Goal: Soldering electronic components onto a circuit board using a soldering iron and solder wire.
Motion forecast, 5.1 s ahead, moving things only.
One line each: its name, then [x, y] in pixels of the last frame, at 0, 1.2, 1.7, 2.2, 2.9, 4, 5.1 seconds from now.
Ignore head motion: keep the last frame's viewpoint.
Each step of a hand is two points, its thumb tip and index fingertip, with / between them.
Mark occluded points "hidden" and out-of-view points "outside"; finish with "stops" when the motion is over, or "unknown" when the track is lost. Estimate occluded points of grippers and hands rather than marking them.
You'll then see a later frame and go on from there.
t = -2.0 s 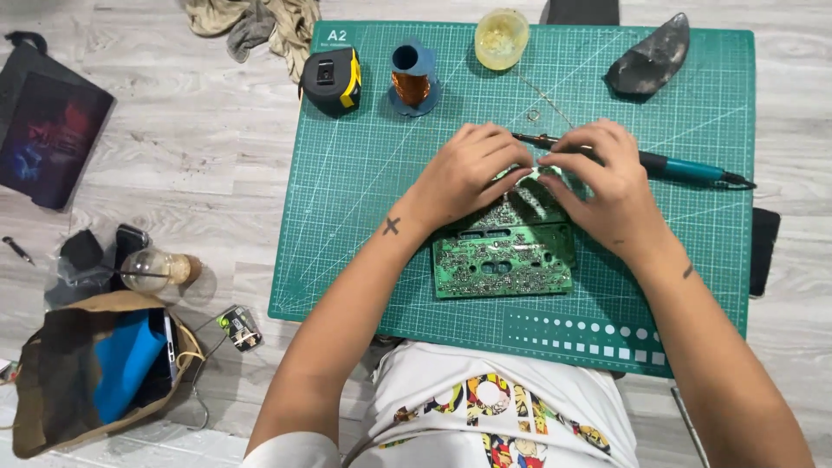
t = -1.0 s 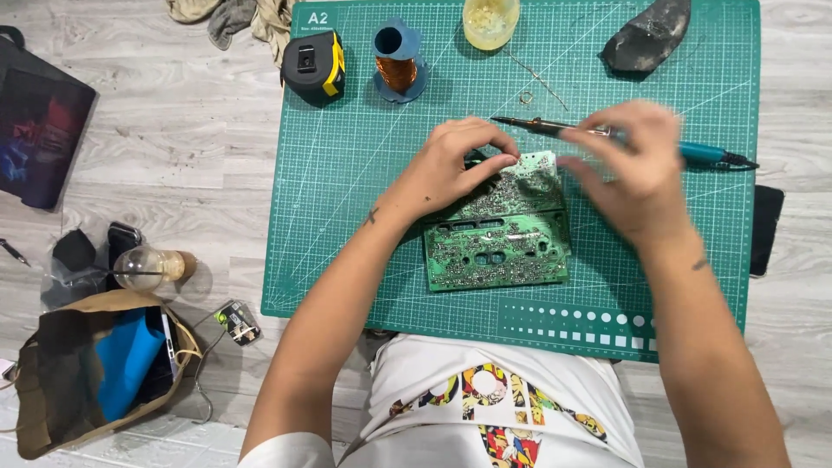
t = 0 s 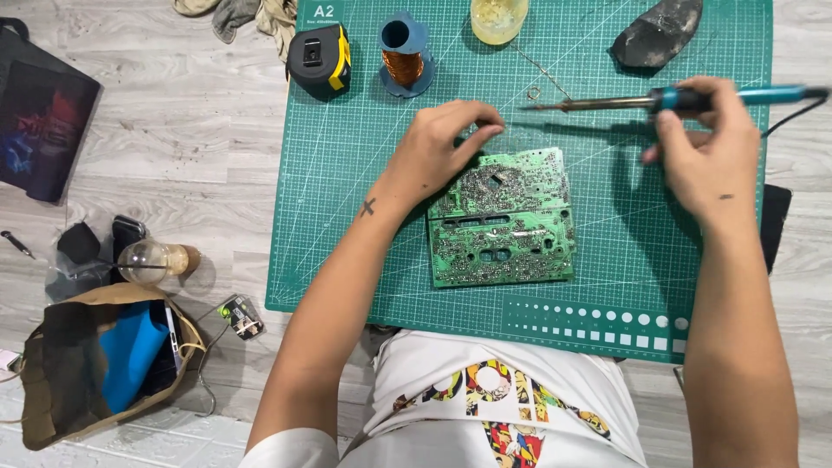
teal and black soldering iron: [673, 99] [682, 140] [674, 141] stops
right hand: [668, 121]/[680, 90] [648, 130]/[638, 144] [637, 134]/[626, 151] [632, 136]/[624, 150] [629, 136]/[620, 150] [635, 131]/[624, 147] [637, 129]/[626, 147]

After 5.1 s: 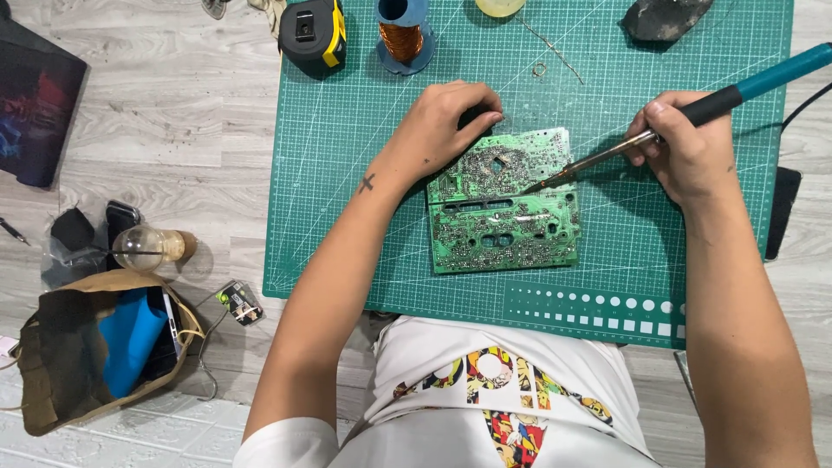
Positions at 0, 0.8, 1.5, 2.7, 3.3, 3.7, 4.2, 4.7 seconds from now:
teal and black soldering iron: [689, 116] [691, 117] [699, 113] [710, 115] [728, 124] [732, 121] [756, 103] [746, 177]
green circuit board: [502, 202] [502, 202] [502, 202] [518, 207] [532, 213] [535, 206] [541, 192] [533, 188]
left hand: [499, 117]/[498, 112] [497, 119]/[496, 113] [497, 115]/[496, 110] [510, 231]/[503, 227] [509, 224]/[505, 226] [542, 154]/[542, 145] [510, 244]/[510, 233] [475, 251]/[473, 248]
right hand: [652, 107]/[639, 127] [651, 112]/[641, 128] [654, 110]/[645, 128] [658, 108]/[658, 132] [676, 110]/[666, 137] [685, 108]/[679, 133] [710, 93]/[697, 111] [716, 150]/[699, 181]

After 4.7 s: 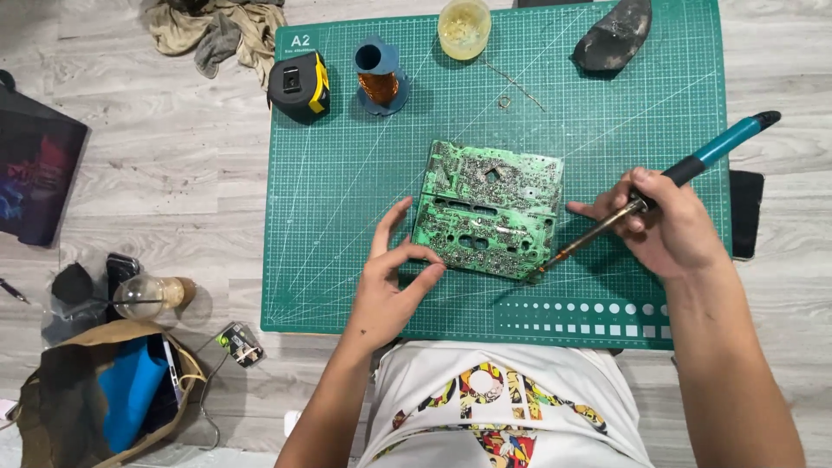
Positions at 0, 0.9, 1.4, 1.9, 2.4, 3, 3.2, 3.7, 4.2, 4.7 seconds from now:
teal and black soldering iron: [662, 189] [665, 139] stops
left hand: [444, 272]/[442, 269] [482, 191]/[475, 188] [489, 195]/[480, 194] [491, 195]/[482, 195] [488, 201]/[481, 202] [490, 203]/[483, 201] [489, 200]/[483, 199] [489, 201]/[480, 200] [492, 202]/[481, 200] [486, 198]/[475, 196]
right hand: [634, 168]/[625, 195] [628, 126]/[627, 146] [623, 129]/[622, 144] [622, 127]/[619, 139] [622, 129]/[618, 146] [624, 128]/[619, 143] [622, 130]/[617, 142] [621, 130]/[615, 148] [626, 127]/[623, 139] [626, 128]/[620, 140]

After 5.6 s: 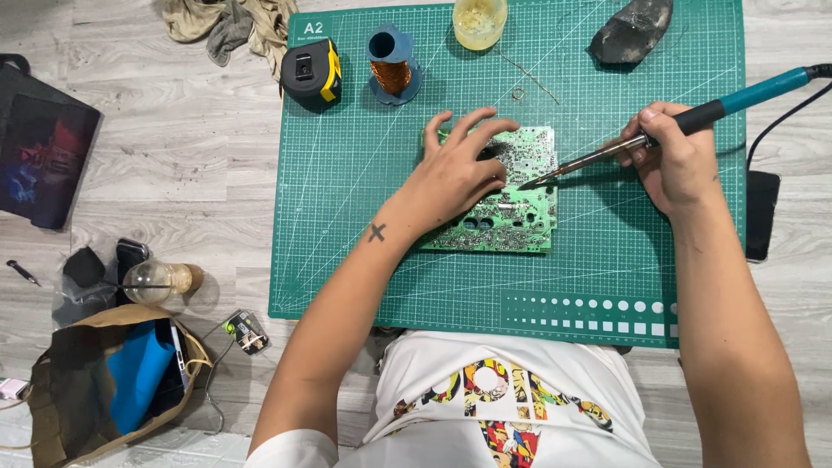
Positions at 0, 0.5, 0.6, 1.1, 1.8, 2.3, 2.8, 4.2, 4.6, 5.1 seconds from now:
left hand: [504, 185]/[493, 185] [515, 188]/[506, 186] [516, 189]/[507, 188] [511, 188]/[500, 187] [505, 189]/[496, 190] [505, 190]/[498, 193] [507, 191]/[501, 190] [491, 173]/[484, 174] [488, 169]/[484, 170] [490, 165]/[486, 161]

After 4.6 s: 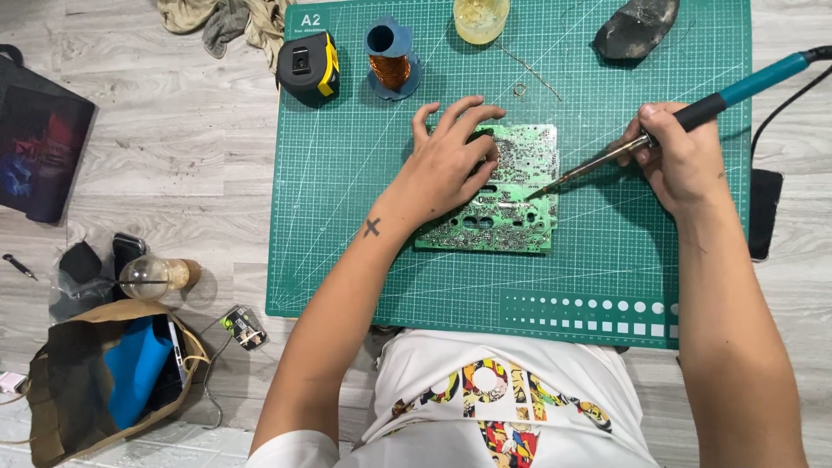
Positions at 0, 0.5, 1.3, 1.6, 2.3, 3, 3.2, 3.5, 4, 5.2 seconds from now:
left hand: [489, 164]/[485, 164] [491, 159]/[487, 156] [486, 149]/[480, 146] stops

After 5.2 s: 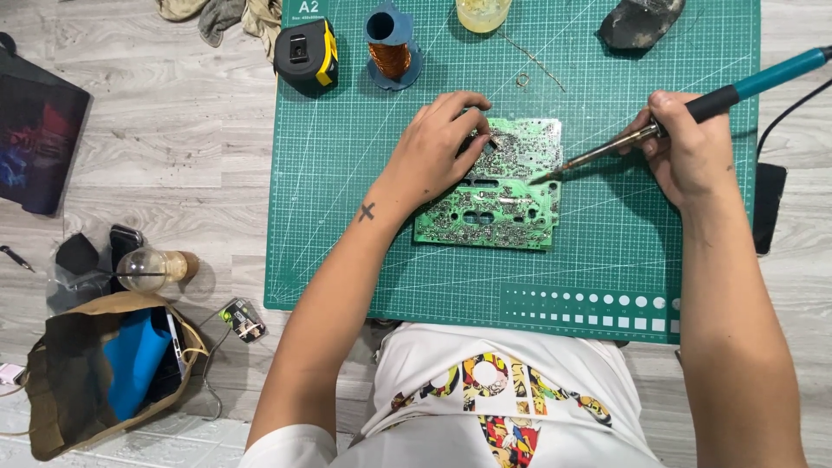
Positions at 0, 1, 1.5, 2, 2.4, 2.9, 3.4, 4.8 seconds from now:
teal and black soldering iron: [692, 112] [696, 109] [701, 110] [701, 109] [698, 109] [718, 115] [675, 245] [665, 253]
green circuit board: [489, 182] [489, 182] [489, 182] [489, 182] [489, 182] [486, 187] [484, 217] [480, 252]
left hand: [484, 139]/[477, 137] [484, 139]/[477, 137] [483, 141]/[476, 140] [484, 142]/[478, 140] [484, 142]/[478, 140] [476, 154]/[470, 149] [432, 212]/[429, 210] [430, 220]/[426, 217]
right hand: [659, 97]/[648, 118] [663, 97]/[654, 115] [667, 93]/[656, 116] [666, 95]/[656, 124] [665, 94]/[655, 121] [687, 99]/[678, 108] [637, 233]/[630, 212] [633, 240]/[621, 224]

